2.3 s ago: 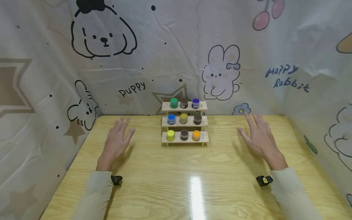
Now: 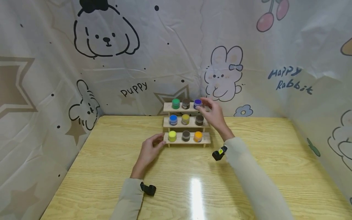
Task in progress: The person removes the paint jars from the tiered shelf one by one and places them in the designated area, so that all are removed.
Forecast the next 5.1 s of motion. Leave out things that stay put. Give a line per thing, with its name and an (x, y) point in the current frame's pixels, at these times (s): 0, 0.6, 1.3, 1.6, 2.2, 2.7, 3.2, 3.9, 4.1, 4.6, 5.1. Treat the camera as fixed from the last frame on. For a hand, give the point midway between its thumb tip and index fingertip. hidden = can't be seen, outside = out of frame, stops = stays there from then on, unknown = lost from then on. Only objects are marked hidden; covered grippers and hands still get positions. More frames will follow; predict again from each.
purple paint jar: (198, 104) (201, 104) (220, 114) (223, 119) (222, 126) stops
right hand: (198, 103) (200, 103) (218, 113) (221, 117) (220, 124) (219, 125) (220, 125) (216, 113) (209, 109) (193, 102) (185, 102)

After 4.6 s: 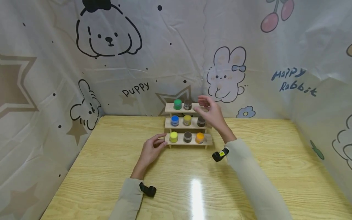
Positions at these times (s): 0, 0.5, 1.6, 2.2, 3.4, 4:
brown paint jar: (188, 105) (188, 104) (198, 104) (219, 112) (238, 123) (237, 129)
right hand: (196, 103) (187, 103) (197, 103) (217, 111) (236, 121) (237, 126)

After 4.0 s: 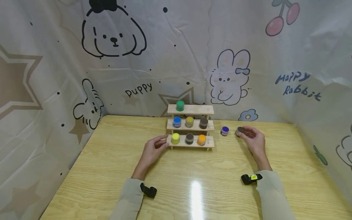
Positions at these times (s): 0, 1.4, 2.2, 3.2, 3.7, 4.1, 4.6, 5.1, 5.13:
green paint jar: (180, 106) (180, 106) (180, 106) (181, 105) (186, 104) (199, 107) (222, 114) (243, 118) (244, 118)
right hand: (239, 129) (233, 121) (198, 108) (180, 104) (185, 103) (198, 107) (220, 114) (241, 118) (242, 118)

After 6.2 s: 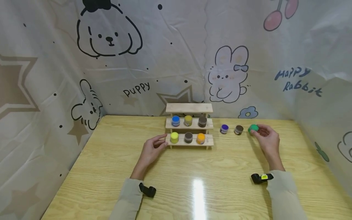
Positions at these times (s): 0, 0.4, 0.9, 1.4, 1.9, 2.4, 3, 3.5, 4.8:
dark brown paint jar: (202, 122) (202, 122) (202, 122) (202, 122) (202, 122) (202, 122) (202, 122) (207, 123) (226, 137)
right hand: (252, 127) (251, 129) (254, 125) (243, 117) (224, 122) (210, 123) (202, 120) (206, 122) (226, 136)

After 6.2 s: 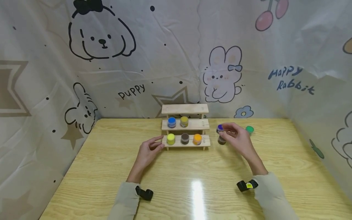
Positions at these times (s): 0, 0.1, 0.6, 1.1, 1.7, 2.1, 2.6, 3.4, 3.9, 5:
ochre yellow paint jar: (184, 122) (184, 122) (184, 122) (184, 122) (184, 122) (184, 122) (193, 125) (215, 129) (228, 129) (237, 139)
right hand: (219, 129) (217, 128) (197, 124) (185, 120) (184, 120) (184, 121) (192, 124) (214, 128) (227, 128) (235, 136)

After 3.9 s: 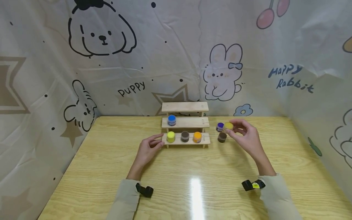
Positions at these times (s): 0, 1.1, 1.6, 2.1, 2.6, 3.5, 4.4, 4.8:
ochre yellow paint jar: (228, 127) (236, 137) stops
right hand: (227, 126) (235, 135) (236, 135) (234, 129) (216, 128) (180, 118) (171, 119) (175, 119)

